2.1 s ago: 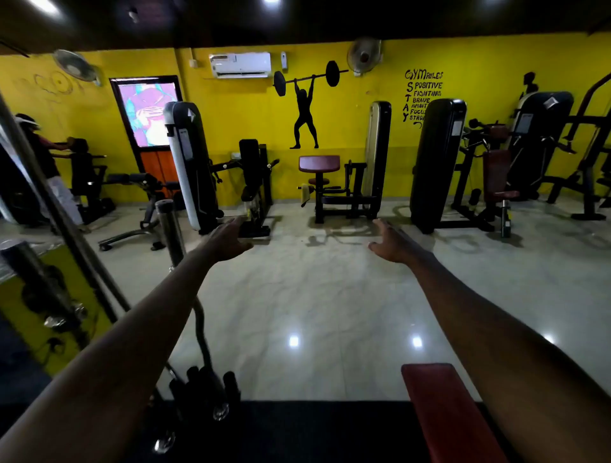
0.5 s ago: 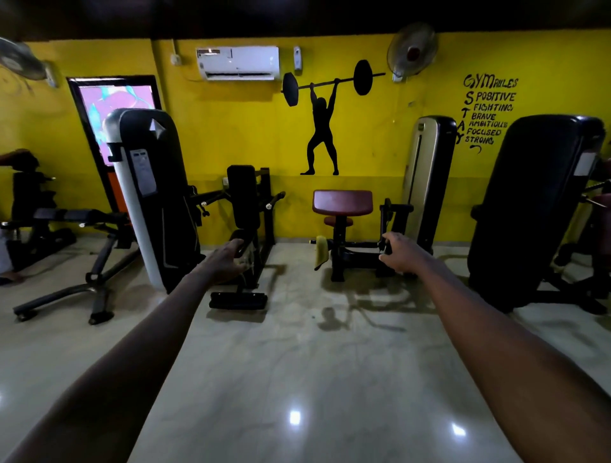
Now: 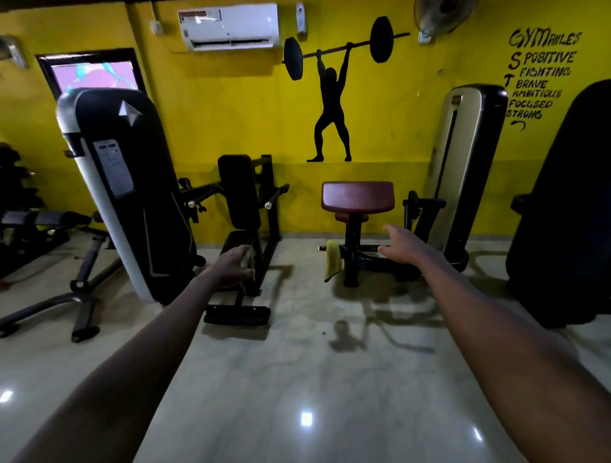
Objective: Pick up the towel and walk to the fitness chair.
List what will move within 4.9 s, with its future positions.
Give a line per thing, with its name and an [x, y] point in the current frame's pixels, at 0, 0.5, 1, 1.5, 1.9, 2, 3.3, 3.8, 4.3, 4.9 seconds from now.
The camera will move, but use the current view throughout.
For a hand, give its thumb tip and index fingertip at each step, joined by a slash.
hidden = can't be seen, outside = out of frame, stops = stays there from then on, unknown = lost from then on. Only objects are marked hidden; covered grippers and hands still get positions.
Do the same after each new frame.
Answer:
yellow towel with dark trim: [332, 260] [332, 260] [332, 260] [332, 260] [332, 260] [332, 260] [357, 231] [396, 240] [426, 254] [440, 316]
left hand: [253, 270]/[247, 245] [277, 225]/[272, 212] [287, 218]/[283, 210] [300, 234]/[296, 229] [304, 242]/[302, 238] [304, 242]/[302, 238] [335, 221]/[336, 219] [374, 228]/[376, 227] [420, 255]/[414, 263] [458, 284]/[455, 293]
right hand: [379, 245]/[385, 223] [353, 214]/[358, 204] [340, 214]/[345, 209] [340, 238]/[342, 239] [336, 247]/[340, 250] [334, 248]/[337, 251] [362, 210]/[362, 215] [404, 219]/[402, 221] [448, 228]/[452, 231] [442, 313]/[434, 309]

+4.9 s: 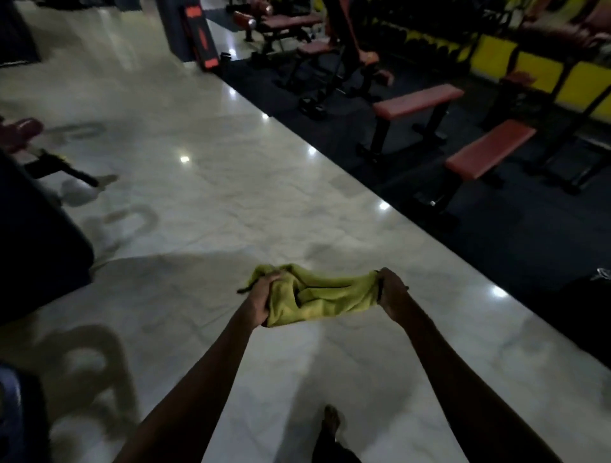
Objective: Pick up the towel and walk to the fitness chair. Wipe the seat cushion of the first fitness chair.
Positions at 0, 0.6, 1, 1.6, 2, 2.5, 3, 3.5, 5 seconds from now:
yellow towel with dark trim: [320, 296] [380, 241] [391, 219] [421, 182] [445, 157] [457, 127] [457, 119] [485, 130] [473, 146]
left hand: [285, 275]/[292, 280] [342, 210]/[340, 212] [359, 175]/[362, 170] [399, 138]/[405, 135] [429, 127]/[423, 126] [469, 93]/[465, 97] [469, 79]/[471, 85] [491, 106]/[490, 107] [485, 132]/[475, 138]
right hand: [375, 267]/[368, 279] [436, 243]/[429, 241] [461, 211]/[452, 202] [476, 173]/[474, 171] [483, 153]/[485, 158] [469, 103]/[466, 98] [474, 92]/[473, 97] [506, 107]/[508, 107] [489, 126]/[481, 129]

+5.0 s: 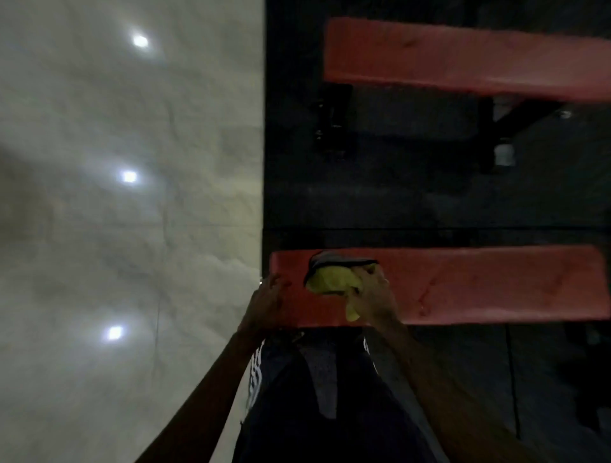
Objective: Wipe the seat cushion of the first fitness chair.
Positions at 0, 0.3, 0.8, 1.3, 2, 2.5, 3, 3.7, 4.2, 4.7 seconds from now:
yellow towel with dark trim: [338, 278] [332, 258] [323, 281] [308, 273] [284, 308] [313, 310] [328, 299] [327, 298] [313, 322] hidden
left hand: [290, 302]/[289, 287] [275, 315]/[272, 317] [282, 298]/[270, 286] [279, 321]/[268, 310] [265, 348]/[262, 338] [273, 317]/[270, 305] [281, 309]/[269, 295] [277, 275]/[267, 263] [280, 277]/[269, 262] [284, 282]/[271, 270]
right hand: [347, 290]/[352, 271] [339, 292]/[332, 270] [317, 288]/[305, 264] [290, 274]/[290, 253] [275, 323]/[267, 308] [301, 314]/[294, 294] [317, 305]/[307, 285] [314, 307]/[313, 285] [301, 332]/[294, 311] unknown

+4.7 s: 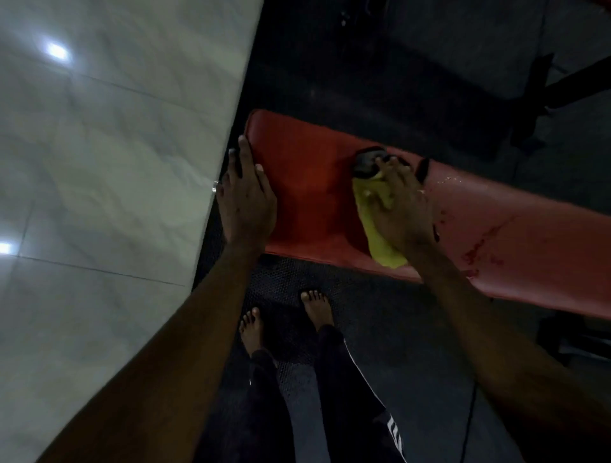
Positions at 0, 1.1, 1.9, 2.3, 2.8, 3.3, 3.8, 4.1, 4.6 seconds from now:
yellow towel with dark trim: hidden [368, 244] [396, 229] [406, 229] [413, 239] [429, 227] [446, 215] [424, 199] [401, 271]
left hand: [263, 167]/[241, 141] [273, 167]/[240, 140] [337, 141]/[333, 126] [355, 145]/[347, 133] [361, 155]/[355, 133] [360, 156]/[355, 134] [359, 155]/[354, 135] [360, 155]/[354, 137] [365, 156]/[356, 138]

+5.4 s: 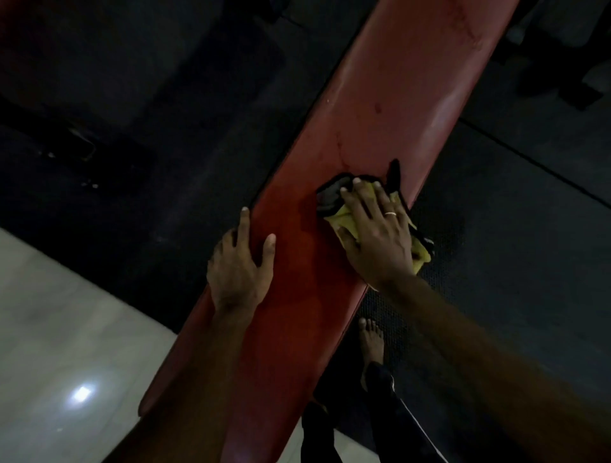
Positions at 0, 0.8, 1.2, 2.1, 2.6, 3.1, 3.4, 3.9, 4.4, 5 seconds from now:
yellow towel with dark trim: [374, 224] [353, 191] [309, 187] [342, 256] [383, 206] [368, 125] [339, 123] [396, 122] [413, 149] [395, 126]
left hand: [271, 235]/[242, 209] [268, 236]/[243, 211] [266, 238]/[243, 214] [258, 234]/[244, 213] [293, 183]/[275, 159] [295, 185]/[272, 159] [295, 185]/[273, 161] [297, 185]/[275, 157] [297, 183]/[277, 159] [329, 142]/[296, 125]
right hand: [342, 219]/[350, 187] [322, 182]/[342, 145] [268, 188]/[278, 153] [322, 247]/[348, 209] [372, 182]/[407, 154] [340, 106]/[363, 81] [308, 106]/[315, 79] [372, 106]/[401, 81] [392, 135]/[427, 112] [360, 122]/[359, 87]

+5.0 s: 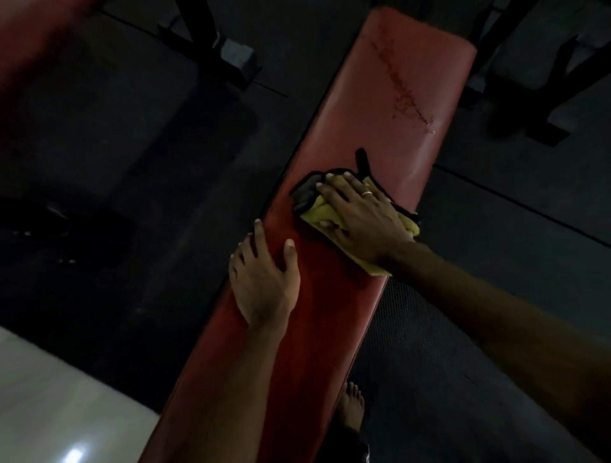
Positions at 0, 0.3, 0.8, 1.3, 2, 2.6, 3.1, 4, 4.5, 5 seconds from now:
yellow towel with dark trim: [355, 220] [343, 153] [336, 148] [386, 203] [412, 183] [380, 175] [356, 113] [406, 149] [418, 177] [428, 169]
left hand: [289, 241]/[256, 222] [290, 243]/[256, 222] [288, 244]/[256, 223] [288, 243]/[257, 224] [289, 241]/[259, 223] [308, 187]/[282, 167] [310, 191]/[282, 170] [311, 189]/[289, 166] [315, 186]/[294, 165] [336, 152]/[311, 127]
right hand: [319, 219]/[317, 182] [309, 150]/[317, 121] [296, 156]/[303, 127] [357, 200]/[368, 167] [391, 171]/[420, 146] [352, 163]/[361, 131] [323, 112]/[327, 86] [385, 147]/[405, 114] [403, 162]/[428, 133] [413, 155]/[424, 127]

